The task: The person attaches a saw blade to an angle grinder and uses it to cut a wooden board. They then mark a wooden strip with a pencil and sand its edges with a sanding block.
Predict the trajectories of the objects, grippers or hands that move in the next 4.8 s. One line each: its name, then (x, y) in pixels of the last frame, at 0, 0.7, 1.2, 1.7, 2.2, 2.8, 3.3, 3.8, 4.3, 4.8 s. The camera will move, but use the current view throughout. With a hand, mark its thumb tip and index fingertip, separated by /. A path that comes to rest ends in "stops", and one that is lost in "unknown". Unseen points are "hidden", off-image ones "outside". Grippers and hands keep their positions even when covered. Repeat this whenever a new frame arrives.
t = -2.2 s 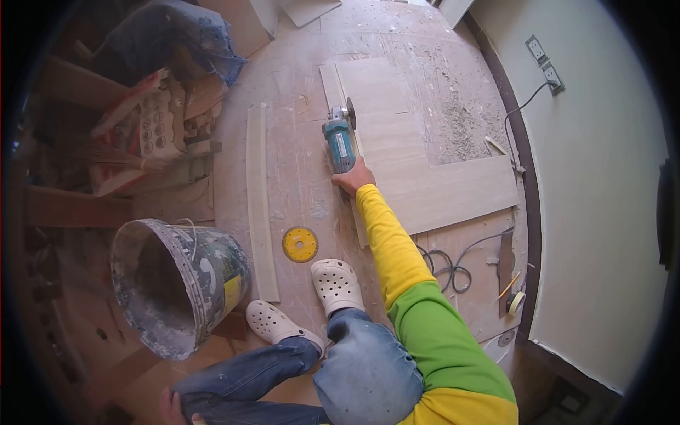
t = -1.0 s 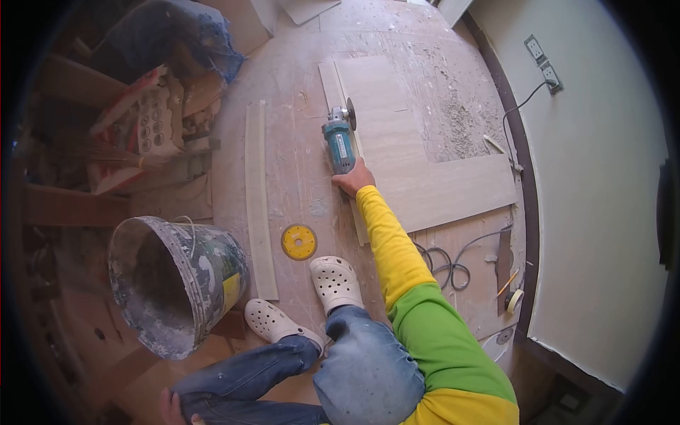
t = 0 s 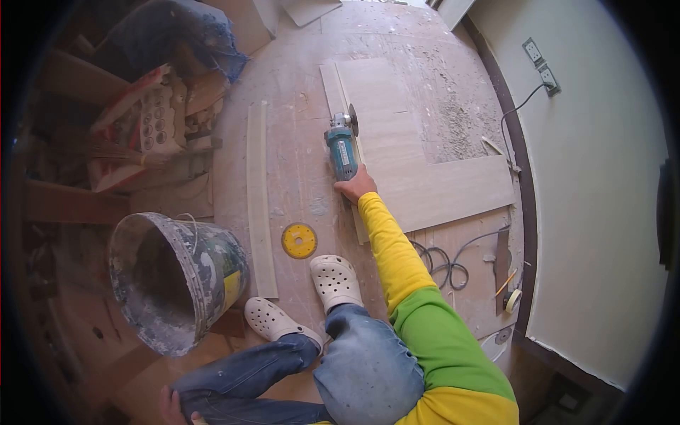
teal angle grinder: (342, 148) (352, 196) (343, 148) (352, 199) (346, 164) (353, 201) (348, 175) (348, 175) (351, 188) (349, 186)
right hand: (338, 183)/(358, 165) (349, 234)/(369, 210) (339, 186)/(358, 167) (350, 237)/(369, 214) (343, 202)/(363, 181) (350, 239)/(369, 216) (345, 212)/(365, 192) (345, 213)/(364, 192) (348, 226)/(368, 205) (347, 224)/(366, 202)

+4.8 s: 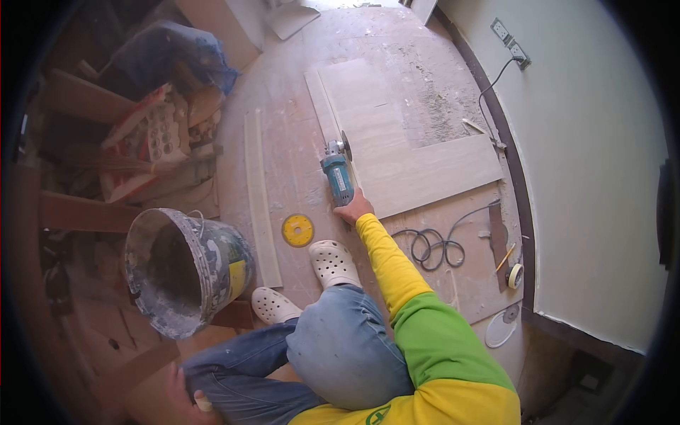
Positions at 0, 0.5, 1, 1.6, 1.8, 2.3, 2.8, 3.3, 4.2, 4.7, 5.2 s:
teal angle grinder: (337, 174) (343, 190) (339, 176) (345, 198) (340, 179) (347, 206) (342, 185) (350, 215) (346, 198) (351, 218) (344, 193)
right hand: (337, 208)/(354, 188) (343, 224)/(361, 204) (337, 211)/(355, 191) (345, 234)/(363, 213) (340, 214)/(357, 194) (347, 243)/(365, 219) (342, 221)/(360, 202) (351, 251)/(367, 229) (346, 235)/(363, 213) (352, 255)/(367, 232) (344, 228)/(361, 208)

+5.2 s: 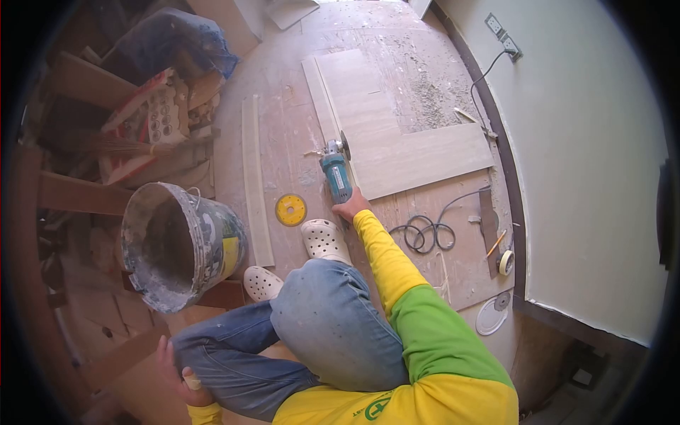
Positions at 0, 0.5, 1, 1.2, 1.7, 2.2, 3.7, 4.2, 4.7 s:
teal angle grinder: (336, 172) (344, 201) (340, 185) (337, 177) (346, 208) (343, 196) (349, 220) (349, 218) (339, 182)
right hand: (335, 206)/(353, 188) (344, 237)/(359, 215) (340, 221)/(356, 201) (337, 212)/(354, 193) (346, 244)/(362, 222) (343, 231)/(358, 209) (349, 257)/(366, 233) (349, 255)/(366, 231) (339, 216)/(354, 194)

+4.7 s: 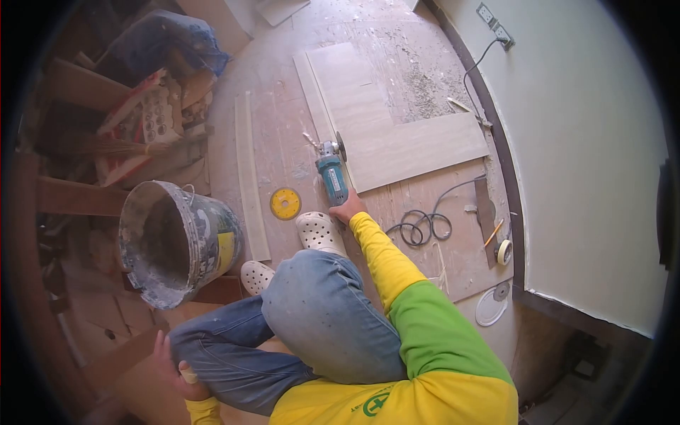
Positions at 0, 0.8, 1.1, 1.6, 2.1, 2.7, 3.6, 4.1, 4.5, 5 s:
teal angle grinder: (331, 174) (342, 209) (339, 198) (341, 206) (336, 187) (339, 201) (334, 176) (335, 183) (338, 192) (340, 200)
right hand: (332, 208)/(348, 186) (344, 245)/(359, 223) (340, 234)/(353, 213) (342, 243)/(356, 221) (337, 223)/(351, 200) (340, 237)/(355, 213) (334, 212)/(348, 191) (336, 217)/(348, 198) (340, 227)/(352, 208) (341, 234)/(354, 212)

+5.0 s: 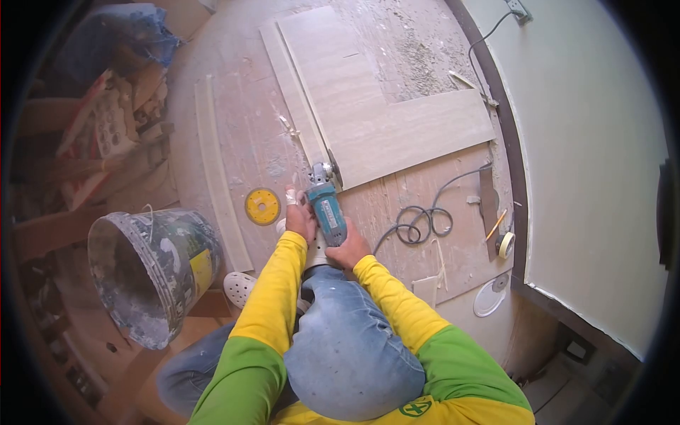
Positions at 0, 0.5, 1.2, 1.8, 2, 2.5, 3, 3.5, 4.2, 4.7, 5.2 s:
teal angle grinder: (326, 204) (327, 211) (328, 219) (324, 215) (323, 216) (329, 234) (252, 267) hidden hidden hidden (618, 293)
left hand: (284, 185)/(310, 185) (284, 182)/(305, 188) (282, 181)/(305, 189) (284, 183)/(306, 189) (284, 182)/(307, 188) (284, 185)/(304, 189) (319, 289)/(324, 216) unknown
right hand: (329, 246)/(343, 216) (332, 252)/(346, 223) (332, 260)/(348, 230) (329, 254)/(344, 225) (330, 255)/(346, 227) (336, 270)/(352, 238) (325, 254)/(332, 213) outside/(154, 413) unknown

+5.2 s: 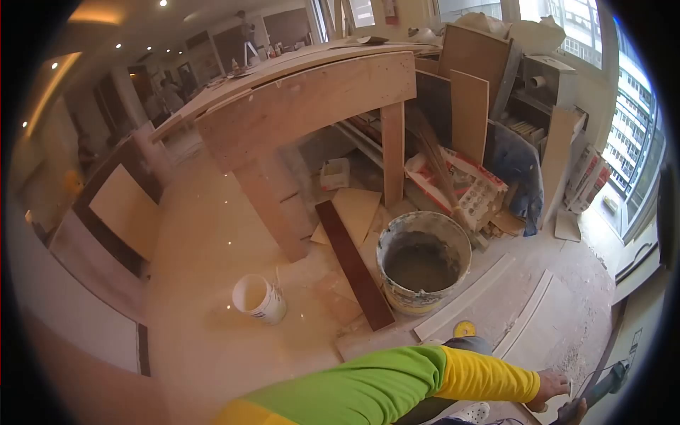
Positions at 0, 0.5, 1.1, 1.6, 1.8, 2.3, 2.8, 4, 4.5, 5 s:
teal angle grinder: (598, 391) (534, 422) outside stops
narrow pale board offcut strip: (526, 317) (526, 317) (526, 317) (526, 317) (521, 320) (523, 318) (527, 315) (546, 290) (552, 288) (552, 287)
left hand: (538, 400)/(559, 387) (566, 343)/(576, 320) (528, 359)/(538, 344) (489, 357)/(487, 352) (476, 366)/(474, 365) (490, 361)/(488, 363) (493, 360)/(490, 354) (542, 297)/(541, 298) (553, 288)/(555, 290) (552, 285)/(554, 288)
right hand: (582, 401)/(580, 388) outside outside outside unknown

